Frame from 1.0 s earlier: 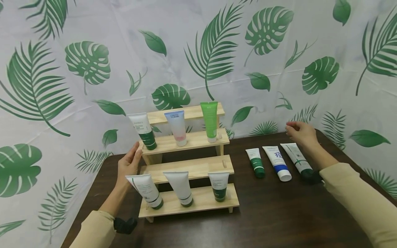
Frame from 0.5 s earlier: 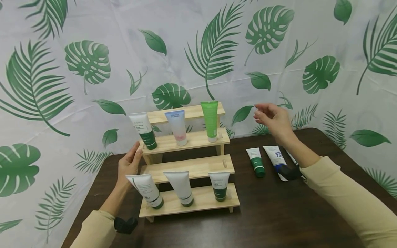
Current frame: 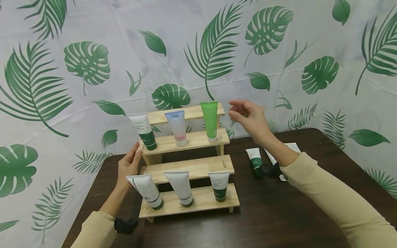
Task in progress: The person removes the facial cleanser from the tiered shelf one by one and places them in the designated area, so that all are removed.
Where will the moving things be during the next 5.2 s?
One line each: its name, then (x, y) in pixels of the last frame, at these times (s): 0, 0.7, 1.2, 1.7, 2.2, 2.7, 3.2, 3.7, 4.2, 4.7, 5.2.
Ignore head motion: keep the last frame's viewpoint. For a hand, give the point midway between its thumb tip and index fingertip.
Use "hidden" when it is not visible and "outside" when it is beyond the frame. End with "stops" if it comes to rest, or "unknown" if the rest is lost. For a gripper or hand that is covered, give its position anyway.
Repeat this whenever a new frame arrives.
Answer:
lime green cleanser tube: (210, 121) (210, 120) (210, 120) (214, 120) (236, 121) (262, 122) (288, 130) (309, 140) (317, 149) (315, 154) (314, 156)
right hand: (231, 108) (216, 109) (214, 111) (219, 111) (241, 112) (268, 113) (294, 118) (312, 126) (321, 135) (317, 141) (317, 144)

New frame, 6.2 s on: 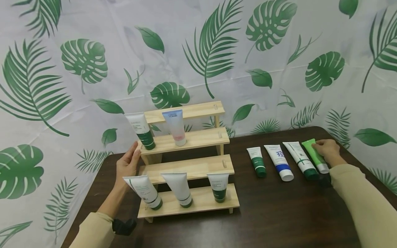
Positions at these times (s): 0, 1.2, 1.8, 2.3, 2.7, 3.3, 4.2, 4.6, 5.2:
pale blue and pink cleanser tube: (176, 127) (176, 127) (176, 127) (176, 127) (176, 127) (176, 127) (176, 127) (178, 127) (203, 124)

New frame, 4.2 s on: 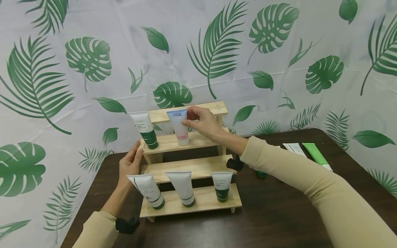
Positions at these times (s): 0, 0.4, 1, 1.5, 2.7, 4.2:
pale blue and pink cleanser tube: (179, 126) (181, 127) (206, 124) (245, 119) (311, 127) (334, 149)
right hand: (184, 119) (187, 120) (213, 118) (252, 112) (317, 116) (338, 138)

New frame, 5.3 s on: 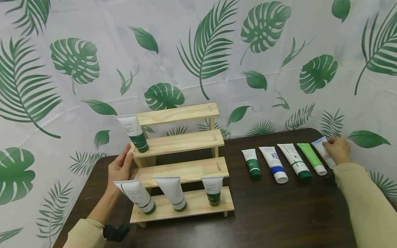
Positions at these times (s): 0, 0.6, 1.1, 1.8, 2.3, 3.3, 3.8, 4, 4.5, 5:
right hand: (328, 141) (331, 143) (331, 145) (332, 146) (334, 141) (256, 103) (213, 108) (199, 110) (164, 115) (143, 119)

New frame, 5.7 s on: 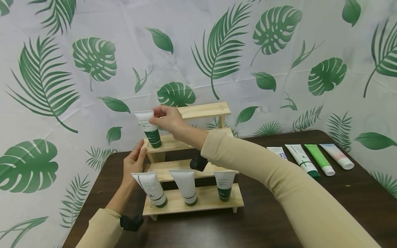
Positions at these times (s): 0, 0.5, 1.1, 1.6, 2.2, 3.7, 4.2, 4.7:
white and dark green cleanser tube: (149, 129) (150, 129) (158, 124) (185, 114) (245, 120) (278, 205) (279, 208) (279, 208)
right hand: (152, 117) (152, 117) (161, 111) (190, 102) (252, 109) (278, 190) (277, 193) (277, 194)

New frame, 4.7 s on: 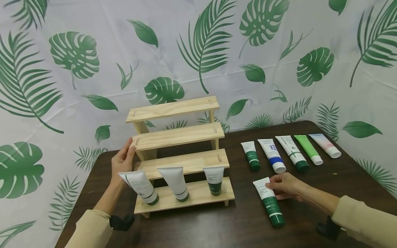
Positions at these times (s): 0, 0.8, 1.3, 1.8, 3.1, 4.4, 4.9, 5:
white and dark green cleanser tube: (215, 180) (215, 180) (215, 180) (215, 180) (214, 180) (264, 171) (289, 187) (291, 190)
right hand: (268, 186) (271, 185) (265, 169) (239, 162) (219, 171) (268, 157) (290, 171) (292, 174)

